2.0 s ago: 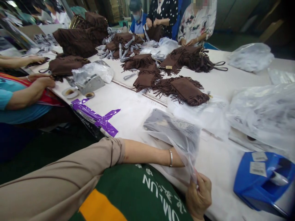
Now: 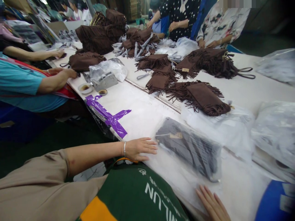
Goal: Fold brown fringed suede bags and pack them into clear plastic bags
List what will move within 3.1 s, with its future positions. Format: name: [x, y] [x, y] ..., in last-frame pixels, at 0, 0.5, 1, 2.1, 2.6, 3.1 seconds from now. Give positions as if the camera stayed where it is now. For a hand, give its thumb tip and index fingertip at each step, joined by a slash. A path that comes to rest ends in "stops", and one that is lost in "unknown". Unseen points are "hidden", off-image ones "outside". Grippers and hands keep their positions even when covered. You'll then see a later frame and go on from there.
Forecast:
clear plastic bag with dark pouch inside: [189, 149] [189, 150] [193, 150] [189, 142] [192, 141] [197, 139]
left hand: [147, 159]/[157, 155] [150, 153]/[160, 150] [148, 151]/[161, 150] [161, 145]/[166, 147] unknown
right hand: [211, 212]/[199, 194] [218, 215]/[204, 191] [208, 210]/[195, 188] [266, 154]/[269, 149] outside outside

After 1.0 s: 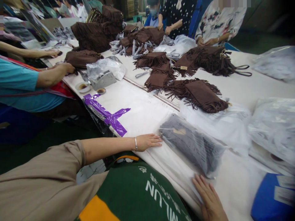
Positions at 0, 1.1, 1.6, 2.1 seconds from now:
clear plastic bag with dark pouch inside: [191, 146] [187, 139] [191, 137] [195, 135]
left hand: [148, 148]/[161, 148] [160, 142]/[165, 144] unknown
right hand: [207, 203]/[194, 183] [261, 147]/[263, 143] outside outside

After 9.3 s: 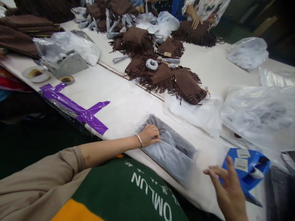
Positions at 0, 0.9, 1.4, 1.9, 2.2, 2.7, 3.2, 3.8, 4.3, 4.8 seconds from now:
clear plastic bag with dark pouch inside: [170, 150] [163, 148] [161, 144] [162, 146] [161, 148] [160, 150] [161, 146] [161, 152] stops
strip of clear tape: hidden [171, 143] [170, 141] [171, 145] [173, 142] [173, 148] [177, 152] [184, 160] [183, 158] [177, 161]
left hand: [162, 143]/[157, 140] [161, 143]/[157, 140] [160, 142]/[157, 140] [161, 143]/[157, 140] [160, 142]/[156, 140] [160, 143]/[156, 140] [159, 141]/[157, 140] [183, 164]/[187, 156] [184, 161]/[182, 158] [177, 148]/[179, 142]

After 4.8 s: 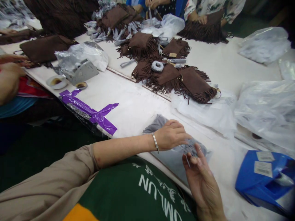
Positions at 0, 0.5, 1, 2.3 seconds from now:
left hand: [187, 147]/[189, 141] [177, 147]/[172, 143] [178, 145]/[173, 141] [175, 156]/[172, 157]
right hand: [199, 159]/[198, 148] [195, 152]/[193, 135] [189, 143]/[192, 126] unknown

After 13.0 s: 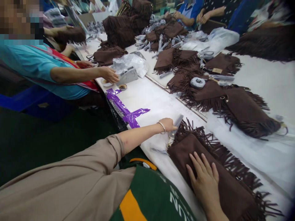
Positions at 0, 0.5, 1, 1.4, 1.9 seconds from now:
brown fringed suede bag: [214, 175] [216, 181] [215, 185] [216, 180] [212, 178]
left hand: [178, 128]/[170, 130] [151, 142]/[148, 145] unknown
right hand: [190, 168]/[191, 155] [164, 167]/[164, 167] [178, 168]/[177, 159] [176, 170]/[176, 156] [168, 168]/[170, 157]

